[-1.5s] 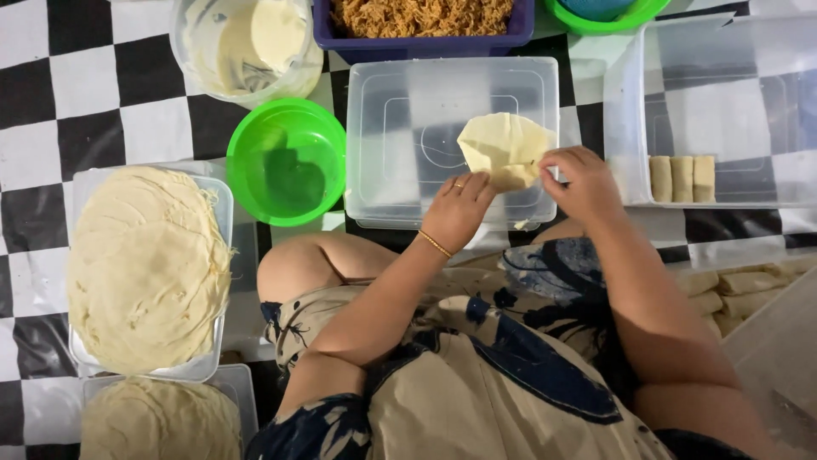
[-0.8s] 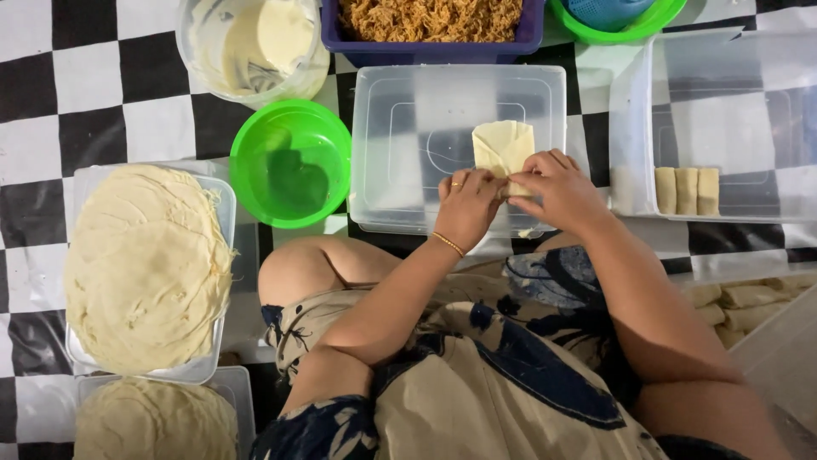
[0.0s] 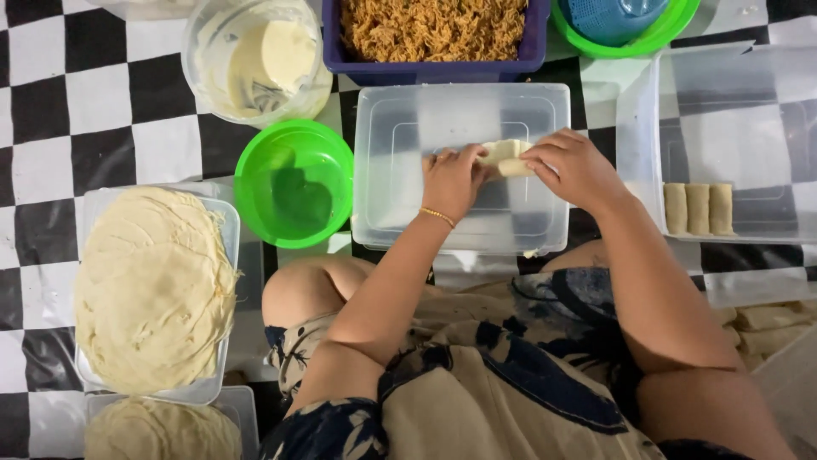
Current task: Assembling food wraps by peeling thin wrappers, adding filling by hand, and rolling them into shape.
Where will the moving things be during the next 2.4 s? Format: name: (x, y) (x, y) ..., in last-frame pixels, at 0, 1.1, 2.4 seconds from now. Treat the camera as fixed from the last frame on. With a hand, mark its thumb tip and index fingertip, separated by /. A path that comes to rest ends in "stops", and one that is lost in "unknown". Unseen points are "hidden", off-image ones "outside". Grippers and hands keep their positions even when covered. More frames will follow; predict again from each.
pale wrapper rolled into a spring roll: (506, 158) (517, 132) (620, 149)
left hand: (492, 172)/(486, 159) (509, 158)/(509, 123) (517, 178)/(544, 143)
right hand: (530, 168)/(526, 158) (527, 140)/(523, 106) (642, 138)/(623, 124)

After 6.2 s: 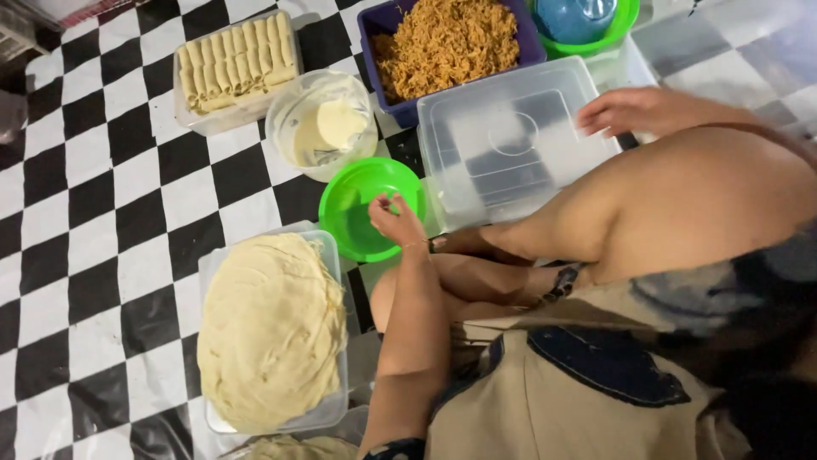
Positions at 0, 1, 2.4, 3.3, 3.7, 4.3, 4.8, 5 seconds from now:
small green plastic bowl: (370, 210) (370, 210) (400, 220) hidden hidden hidden hidden hidden
green bowl with blue strainer: (583, 19) (568, 8) (364, 175) hidden hidden hidden hidden hidden
left hand: (393, 195)/(382, 197) (402, 349)/(387, 339) (357, 240)/(361, 230) (269, 340)/(248, 383) (269, 349)/(244, 377) (268, 343)/(262, 350) (240, 393)/(224, 418) (218, 418)/(232, 429)
right hand: (776, 45)/(759, 42) (571, 50)/(572, 46) (407, 140)/(394, 126) (416, 240)/(427, 252) (413, 245)/(426, 252) (299, 253)/(285, 250) (256, 282)/(240, 281) (268, 242)/(288, 237)

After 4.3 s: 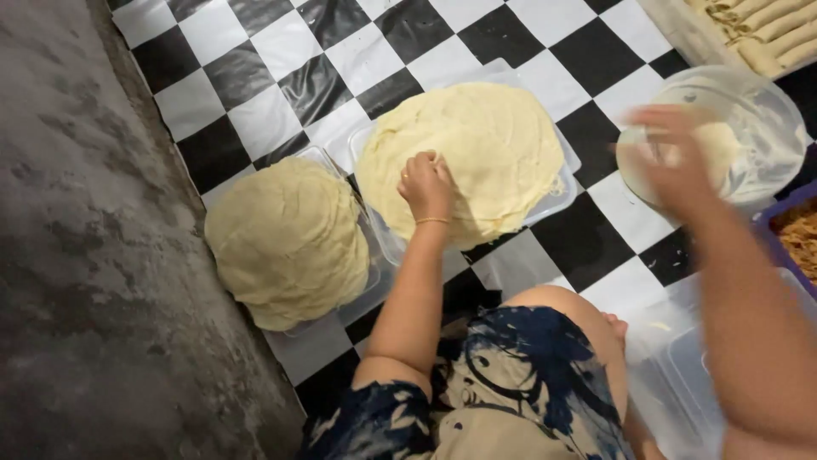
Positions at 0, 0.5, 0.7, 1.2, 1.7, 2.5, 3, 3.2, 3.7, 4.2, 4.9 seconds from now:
clear container with stack of wrappers: (461, 164) (461, 164) (455, 156) (539, 202) (568, 214) stops
thin round wrapper sheet: hidden hidden hidden hidden hidden (593, 224) (634, 242) (715, 323) outside (739, 431) (766, 443)
left hand: (444, 164)/(435, 159) (385, 144)/(358, 135) (354, 123)/(342, 136) (445, 139)/(443, 142) (548, 221)/(532, 179) (555, 215)/(552, 209) (625, 266)/(619, 263) (717, 307)/(700, 295) outside/(815, 401) (674, 422)/(668, 403) (735, 413)/(739, 394)
right hand: (577, 195)/(573, 170) (506, 125)/(503, 105) (556, 125)/(559, 143) (655, 218)/(642, 248) (551, 192)/(541, 166) (587, 189)/(586, 181) (657, 255)/(654, 244) (736, 331)/(731, 323) outside outside outside

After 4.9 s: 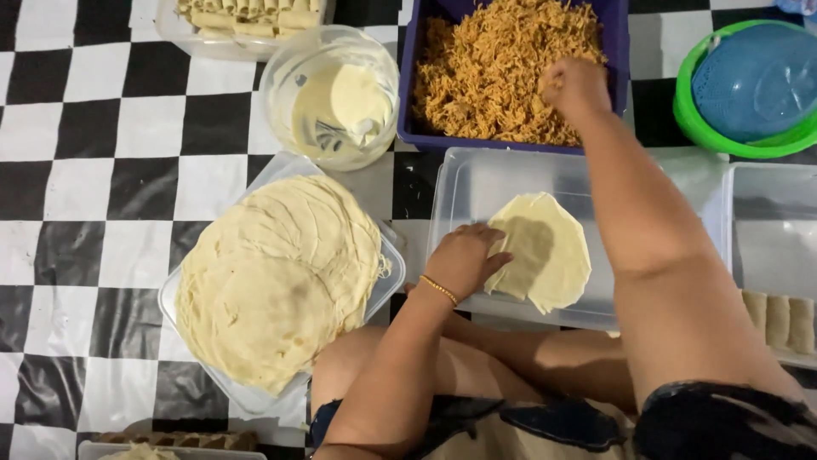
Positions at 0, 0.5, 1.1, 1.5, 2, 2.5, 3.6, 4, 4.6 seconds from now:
thin round wrapper sheet: (537, 250) (538, 256) (536, 260) (542, 272) (543, 256) (542, 262) (542, 259) (543, 256) (536, 248)
portion of shredded orange filling: (551, 87) (578, 109) (527, 282) (527, 282) (525, 269) (530, 271) (541, 279) (538, 276) (531, 267)
left hand: (507, 257)/(500, 237) (500, 250)/(492, 235) (494, 240)/(491, 230) (496, 248)/(495, 238) (507, 274)/(509, 256) (518, 263)/(504, 247) (516, 280)/(518, 256) (513, 278)/(519, 261) (504, 284)/(500, 279)
right hand: (549, 92)/(551, 83) (574, 89)/(587, 69) (530, 216)/(529, 201) (553, 126)/(549, 115) (581, 91)/(585, 79) (538, 135)/(540, 127) (557, 275)/(552, 272) (554, 287)/(539, 275) (554, 300)/(560, 298)

